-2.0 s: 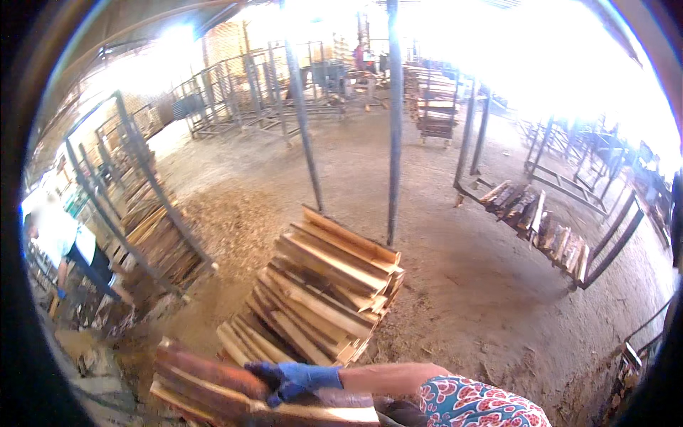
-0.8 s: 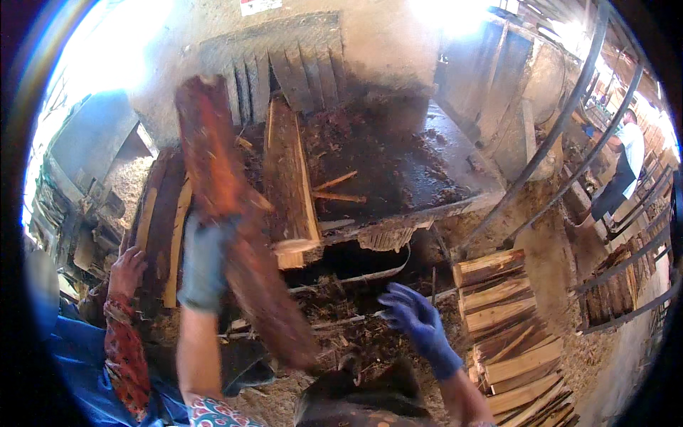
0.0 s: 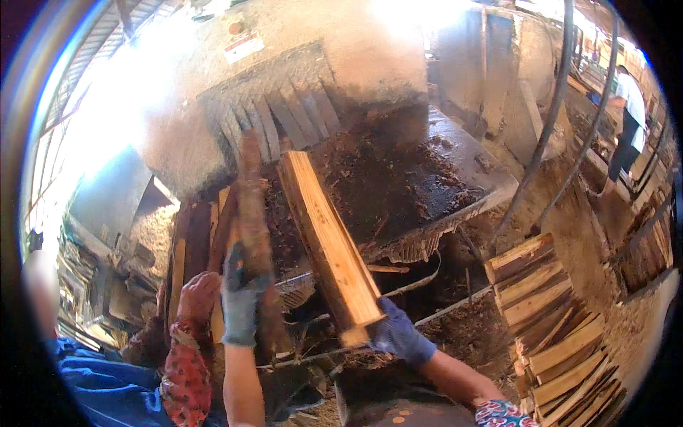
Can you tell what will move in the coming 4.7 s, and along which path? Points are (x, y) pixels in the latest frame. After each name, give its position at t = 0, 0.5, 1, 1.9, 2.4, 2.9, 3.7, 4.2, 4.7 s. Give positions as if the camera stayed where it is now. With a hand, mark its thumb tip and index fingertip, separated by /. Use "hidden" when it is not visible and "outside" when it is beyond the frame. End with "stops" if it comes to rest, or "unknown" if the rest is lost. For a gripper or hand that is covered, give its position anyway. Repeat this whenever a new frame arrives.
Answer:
bundle of sawn planks: (331, 246) (361, 302) (461, 314) (567, 343) stops
thin pale plank: hidden hidden hidden (431, 304) (216, 222) (194, 219) (194, 219) (194, 219) hidden
bundle of wide knotty planks: hidden hidden hidden hidden (284, 198) (290, 206) (303, 223) (351, 269) (440, 301)
left hand: (265, 270)/(242, 242) (335, 311)/(352, 308) (455, 322)/(448, 314) (447, 298)/(436, 286) (242, 217)/(213, 202) (274, 218)/(258, 208) (316, 287)/(320, 276) (352, 344)/(361, 330) (305, 324)/(310, 316)
right hand: (379, 308)/(363, 304) (416, 374)/(410, 368) (507, 318)/(492, 297) (519, 386)/(521, 376) (419, 363)/(416, 348) (354, 286)/(348, 274) (343, 246)/(346, 226) (413, 333)/(416, 310) (424, 293)/(409, 268)

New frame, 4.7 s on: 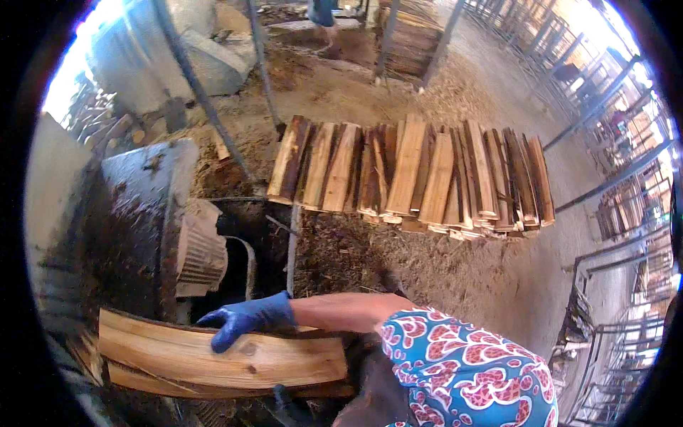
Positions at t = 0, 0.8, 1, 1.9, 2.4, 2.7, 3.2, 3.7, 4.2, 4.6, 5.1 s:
bundle of wide knotty planks: (224, 361) (417, 172) (406, 162) stops
narrow bark-edged plank: hidden (254, 273) (192, 333) (134, 398) hidden hidden hidden hidden hidden hidden hidden
bundle of bark-edged planks: hidden hidden hidden (130, 359) (138, 360) (151, 358) (199, 347) (188, 351) (235, 310) (367, 180) (478, 201)
small bunch of bark-edged planks: hidden hidden hidden hidden hidden hidden (163, 415) (157, 400) (196, 359) (306, 233) (393, 162)
left hand: outside/(230, 418) (286, 295)/(284, 295) (237, 349)/(230, 343) (134, 400)/(139, 403) (160, 397)/(155, 391) (176, 401)/(160, 400) outside (223, 403)/(203, 401) (276, 387)/(255, 377) (345, 301)/(319, 277) (393, 203)/(388, 196)
right hand: (223, 347)/(203, 325) (426, 197)/(436, 185) (395, 214)/(398, 200) (272, 340)/(264, 332) (183, 406)/(153, 368) (189, 391)/(180, 372) (270, 367)/(263, 359) (192, 362)/(188, 349) (281, 313)/(276, 323) (386, 242)/(369, 243) (458, 235)/(446, 230)

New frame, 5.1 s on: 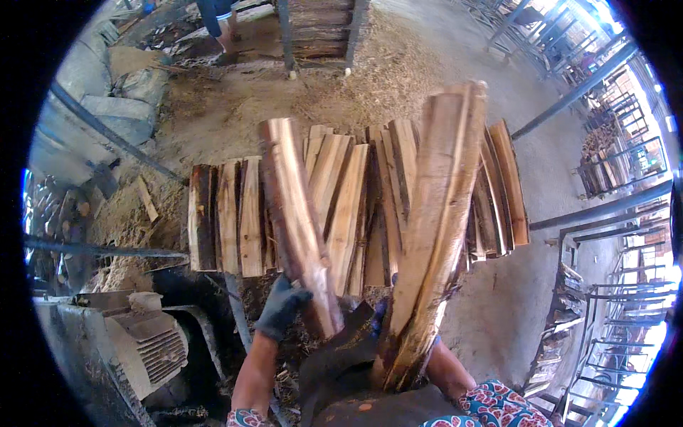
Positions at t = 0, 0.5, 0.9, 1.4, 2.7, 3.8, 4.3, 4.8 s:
bundle of bark-edged planks: (432, 235) (428, 223) (408, 209) hidden hidden hidden (376, 264) hidden
small bunch of bark-edged planks: (301, 224) (365, 204) (365, 204) hidden hidden hidden hidden hidden
thin pale plank: hidden hidden (276, 217) (177, 426) outside stops
bundle of red-barked slabs: hidden hidden hidden hidden outside outside (233, 317) (415, 215)
left hand: (307, 290)/(304, 270) (425, 292)/(411, 249) (309, 273)/(306, 258) outside outside outside (233, 370)/(232, 350) (392, 225)/(388, 218)
right hand: (404, 296)/(389, 289) (423, 289)/(410, 280) (421, 237)/(416, 226) (348, 275)/(341, 259) outside/(199, 415) outside (272, 368)/(262, 304) (447, 206)/(449, 195)

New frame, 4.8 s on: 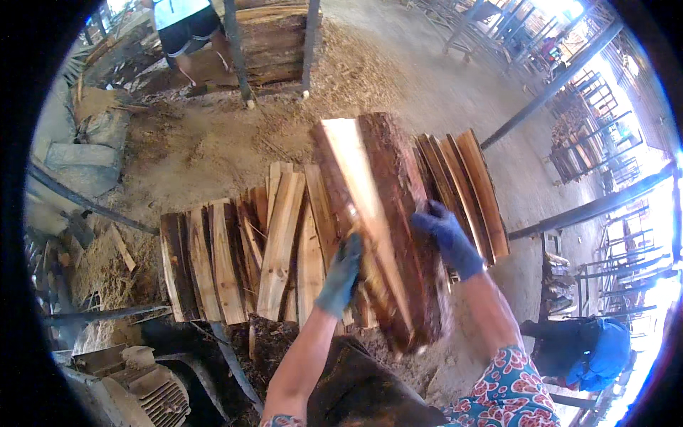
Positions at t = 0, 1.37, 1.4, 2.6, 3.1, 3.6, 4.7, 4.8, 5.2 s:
bundle of red-barked slabs: (384, 230) hidden hidden hidden (398, 204) stops
bundle of dark-edged planks: hidden outside outside outside (263, 273) (345, 221) hidden hidden hidden
right hand: (415, 218)/(416, 206) outside outside outside (303, 301)/(295, 255) (362, 224)/(370, 211) outside outside outside

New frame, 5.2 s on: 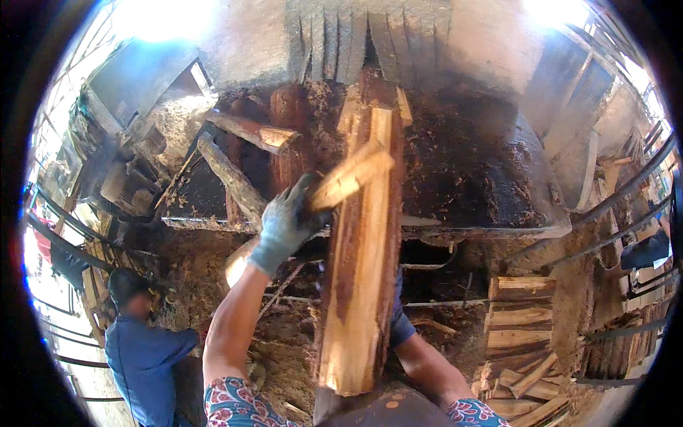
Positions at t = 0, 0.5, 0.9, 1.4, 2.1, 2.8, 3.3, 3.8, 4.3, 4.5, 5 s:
split pale wood strip: (315, 205) (260, 193) (260, 193) (260, 193) (260, 193) (260, 193) (260, 193) hidden hidden hidden hidden
bundle of bark-edged planks: (361, 251) (373, 272) (507, 295) (561, 339) hidden hidden hidden hidden hidden hidden hidden
bundle of brown-barked slabs: hidden hidden hidden hidden hidden (379, 195) (403, 230) (435, 260) (539, 331) (543, 326) (531, 301)
thin pale plank: hidden hidden hidden hidden hidden hidden hidden hidden (565, 290) (571, 292) (538, 283)
left hand: (322, 219)/(309, 175) (339, 280)/(322, 243) (449, 367)/(454, 324) (552, 332)/(552, 320) (548, 338)/(554, 328) (341, 233)/(326, 211) (372, 240)/(396, 235) (402, 312)/(398, 303) (539, 334)/(536, 328) (550, 317)/(547, 313) (528, 307)/(525, 306)
right hand: (382, 270)/(363, 262) (391, 314)/(379, 310) (470, 361)/(467, 344) (549, 355)/(548, 355) (567, 338)/(562, 332) (416, 264)/(402, 258) (455, 294)/(449, 271) (483, 314)/(469, 282) (544, 354)/(542, 349) (551, 338)/(548, 337) (525, 344)/(524, 341)

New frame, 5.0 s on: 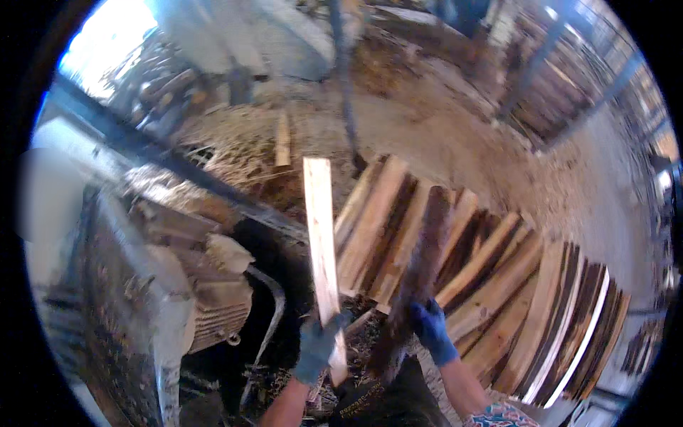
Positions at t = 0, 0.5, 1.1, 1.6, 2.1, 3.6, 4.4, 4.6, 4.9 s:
thin pale plank: (323, 267) (111, 423) hidden hidden hidden hidden hidden hidden hidden
dark bark slab: (416, 278) (103, 415) hidden hidden hidden hidden hidden hidden hidden
bundle of red-barked slabs: hidden hidden outside outside (203, 388) hidden hidden hidden hidden
bundle of wide knotty planks: hidden hidden hidden hidden hidden (122, 421) outside outside outside
left hand: (339, 317)/(340, 310) outside outside outside outside/(252, 416) unknown
right hand: (414, 308)/(412, 299) outside/(176, 413) outside outside (258, 413)/(245, 396) outside outside outside outside

